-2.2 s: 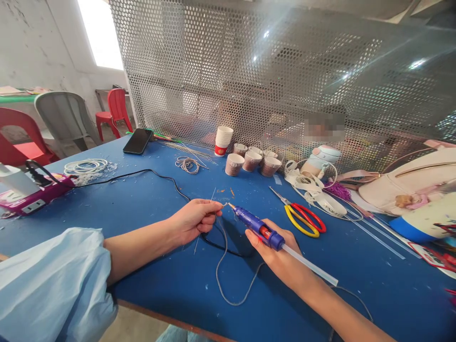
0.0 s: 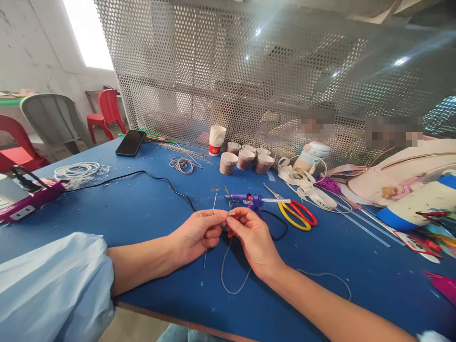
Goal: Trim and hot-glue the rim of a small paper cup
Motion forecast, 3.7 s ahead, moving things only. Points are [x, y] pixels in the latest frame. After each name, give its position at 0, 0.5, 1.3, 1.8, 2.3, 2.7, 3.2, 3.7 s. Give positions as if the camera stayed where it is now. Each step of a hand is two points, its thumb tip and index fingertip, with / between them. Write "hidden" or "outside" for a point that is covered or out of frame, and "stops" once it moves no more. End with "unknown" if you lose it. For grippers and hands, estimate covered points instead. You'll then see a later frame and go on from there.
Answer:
long grey cord: [236, 292] [236, 293] [238, 280] stops
thin metal wire: [209, 230] [210, 236] [227, 216] [232, 221] stops
left hand: [233, 215]/[226, 221] [235, 219]/[226, 230] [234, 220]/[235, 222] [238, 225]/[233, 224] [234, 227]/[232, 227] [236, 227]/[234, 223] [237, 225]/[238, 218] [236, 226]/[238, 217]
right hand: [227, 217]/[230, 216] [230, 221]/[232, 222] [242, 218]/[247, 220] [241, 218]/[244, 221] [240, 221]/[240, 222] stops

